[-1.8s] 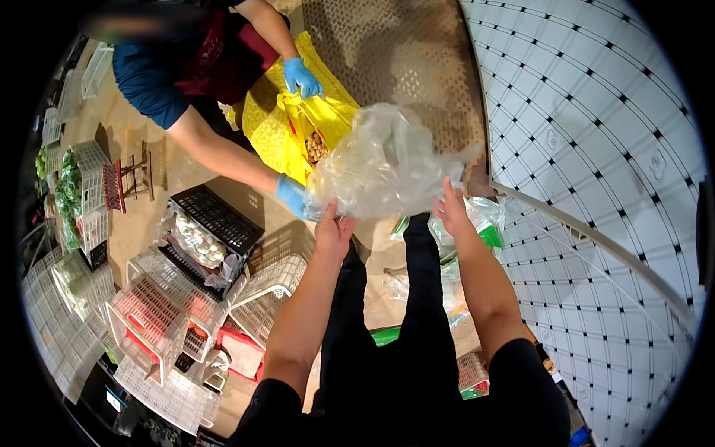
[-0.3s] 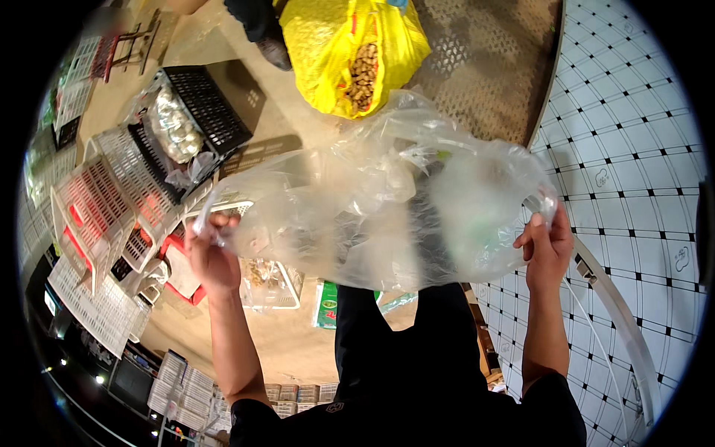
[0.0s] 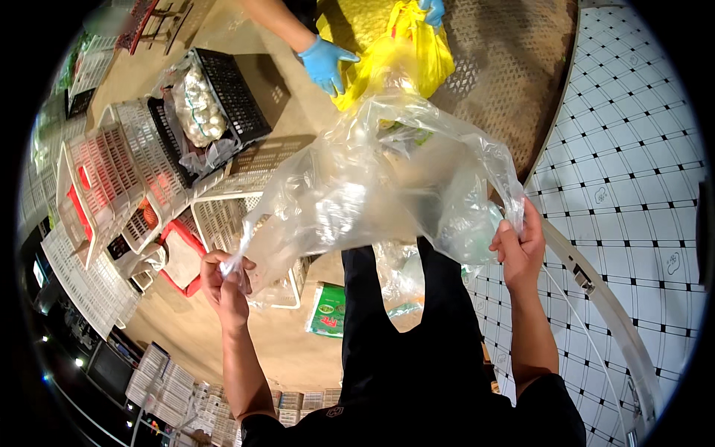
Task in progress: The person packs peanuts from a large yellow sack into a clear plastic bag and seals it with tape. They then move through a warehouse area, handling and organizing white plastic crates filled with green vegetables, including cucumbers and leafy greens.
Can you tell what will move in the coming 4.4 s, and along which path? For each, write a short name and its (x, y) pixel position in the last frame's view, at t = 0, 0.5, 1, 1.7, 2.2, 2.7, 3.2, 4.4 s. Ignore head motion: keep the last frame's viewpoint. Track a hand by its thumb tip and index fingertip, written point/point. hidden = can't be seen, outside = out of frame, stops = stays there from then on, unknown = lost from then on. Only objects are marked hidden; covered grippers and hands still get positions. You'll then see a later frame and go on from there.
large clear plastic bag: (380, 179) (333, 232) (308, 253) (378, 213) (406, 181) (417, 139) (362, 189) (300, 208)
green leafy sprig: (402, 136) (344, 188) (298, 233) (314, 194) (323, 174) (411, 65) (331, 193) (280, 191)
left hand: (236, 269)/(228, 258) (221, 310)/(221, 271) (269, 353)/(264, 311) (284, 231)/(289, 234) (353, 227)/(356, 202) (335, 207)/(374, 194) (241, 222)/(249, 193) (227, 270)/(224, 268)
right hand: (505, 223)/(517, 198) (491, 216)/(496, 203) (339, 260)/(334, 228) (411, 193)/(403, 191) (409, 162)/(404, 160) (494, 164)/(482, 163) (454, 139)/(439, 142) (434, 165)/(433, 156)

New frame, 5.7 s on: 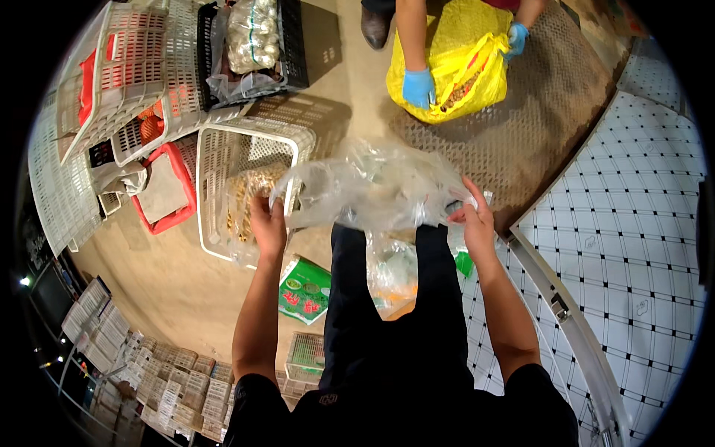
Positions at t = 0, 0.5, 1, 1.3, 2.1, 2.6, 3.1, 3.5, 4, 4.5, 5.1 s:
large clear plastic bag: (378, 188) (423, 220) (385, 195) (338, 183) (323, 217) (302, 217) (292, 229) (347, 205) (383, 168) (388, 164) (394, 158)
green leafy sprig: hidden hidden hidden (317, 163) (337, 193) (363, 136) (326, 71) stops
left hand: (282, 201)/(275, 193) (427, 180)/(423, 165) (363, 195)/(358, 184) (338, 204)/(333, 191) (309, 221)/(294, 203) (291, 234)/(276, 217) (276, 257)/(261, 240) (298, 215)/(292, 194) (347, 219)/(344, 200) (342, 156)/(333, 141) (360, 140)/(352, 139)
right hand: (465, 206)/(463, 184) (399, 345)/(376, 324) (482, 195)/(489, 182) (372, 245)/(357, 229) (339, 198)/(343, 188) (355, 133)/(354, 139) (362, 165)/(378, 154) (444, 157)/(446, 157) (474, 165)/(483, 165) (431, 179)/(446, 182) (441, 166)/(444, 170)

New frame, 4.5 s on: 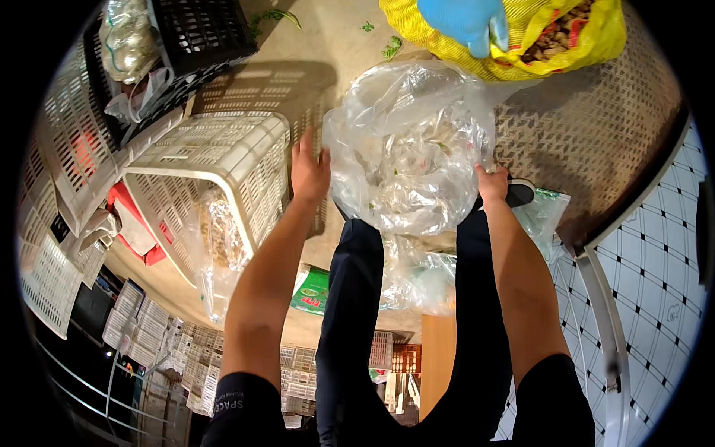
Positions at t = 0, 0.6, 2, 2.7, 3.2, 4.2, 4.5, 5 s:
large clear plastic bag: (409, 151) (418, 138) (464, 90) (452, 91) (467, 111) (450, 108) (455, 109) (434, 120)
left hand: (327, 152)/(308, 130) (357, 116)/(345, 114) (343, 30)/(333, 16) (306, 6)/(306, 5) outside outside outside outside/(271, 2)
right hand: (478, 165)/(501, 167) (494, 147)/(499, 151) (590, 81)/(582, 85) (596, 99)/(586, 105) (627, 91)/(626, 92) (611, 64)/(612, 66) (617, 66)/(617, 72) (610, 71)/(605, 61)

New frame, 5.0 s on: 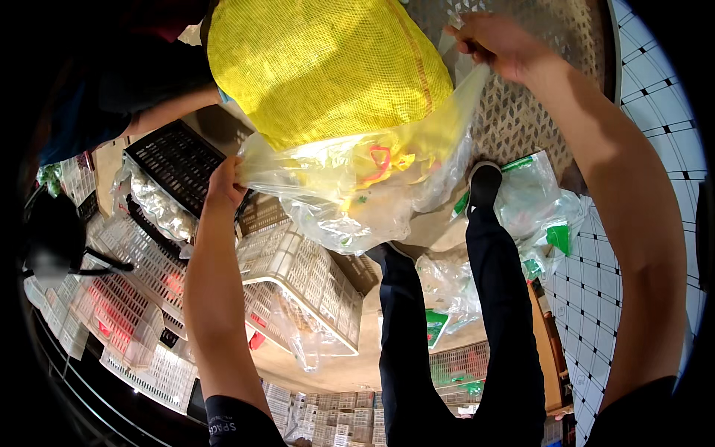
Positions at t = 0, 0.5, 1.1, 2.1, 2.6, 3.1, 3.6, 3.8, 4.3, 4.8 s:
large clear plastic bag: (363, 190) (359, 189) (363, 191) (372, 207) (363, 215) (362, 221) (363, 208) (361, 215) (358, 219) (348, 261)
left hand: (236, 158)/(241, 159) (246, 156)/(251, 150) (223, 143)/(228, 143) (233, 172)/(237, 176) (216, 176)/(225, 176) (204, 183)/(211, 178) (225, 163)/(232, 157) (214, 174)/(217, 170) (204, 186)/(207, 193) (188, 244)/(189, 247)
right hand: (457, 30)/(456, 19) (466, 41)/(466, 37) (457, 24)/(458, 29) (463, 14)/(465, 12) (483, 57)/(475, 46) (487, 40)/(475, 32) (473, 52)/(461, 34) (502, 61)/(478, 30) (538, 73)/(507, 33) (594, 149)/(555, 72)

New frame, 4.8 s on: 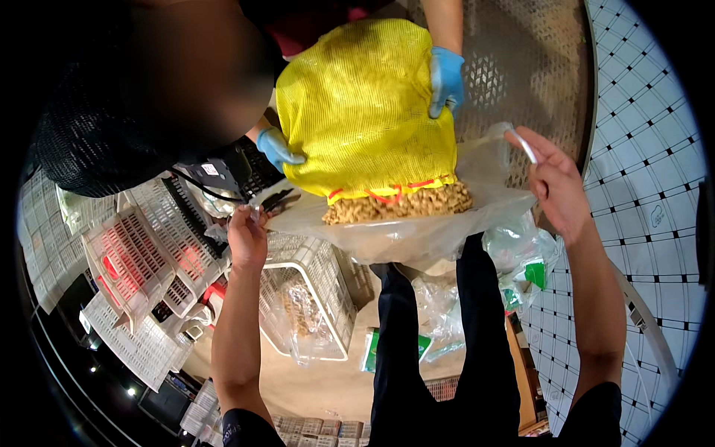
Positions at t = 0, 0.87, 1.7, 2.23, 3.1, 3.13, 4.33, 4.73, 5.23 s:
large clear plastic bag: (397, 223) (395, 240) (392, 238) (381, 249) (381, 271) (377, 277) (407, 278) (384, 340) (350, 343)
left hand: (248, 208)/(250, 209) (268, 227)/(264, 234) (302, 231)/(309, 234) (316, 233)/(323, 238) (298, 241)/(303, 238) (295, 247)/(299, 244) (367, 293)/(374, 297) (384, 400)/(392, 398) (421, 404)/(404, 391)
right hand: (536, 170)/(520, 133) (535, 197)/(524, 157) (512, 204)/(503, 190) (500, 221)/(496, 222) (510, 231)/(503, 233) (513, 235)/(506, 237) (496, 279)/(493, 285) (491, 379)/(484, 378) (411, 345)/(410, 346)

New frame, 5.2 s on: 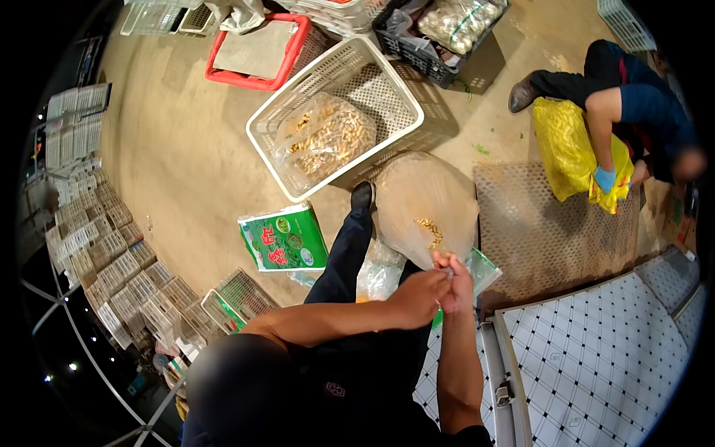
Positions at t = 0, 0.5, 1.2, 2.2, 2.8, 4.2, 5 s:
large clear plastic bag: (427, 207) (422, 227) (416, 215) (203, 154) (243, 133) (319, 97) (339, 85)
smaller clear bag of peanuts: (324, 140) (324, 140) (314, 133) (187, 188) (195, 263) (177, 157) (273, 156)
left hand: (438, 305)/(454, 282) (305, 188)/(271, 169) (295, 137)/(303, 142) (141, 214)/(154, 228) (155, 289)/(160, 293) (91, 239)/(96, 243) (111, 190)/(121, 204)
right hand: (455, 258)/(448, 257) (496, 329)/(492, 333) unknown

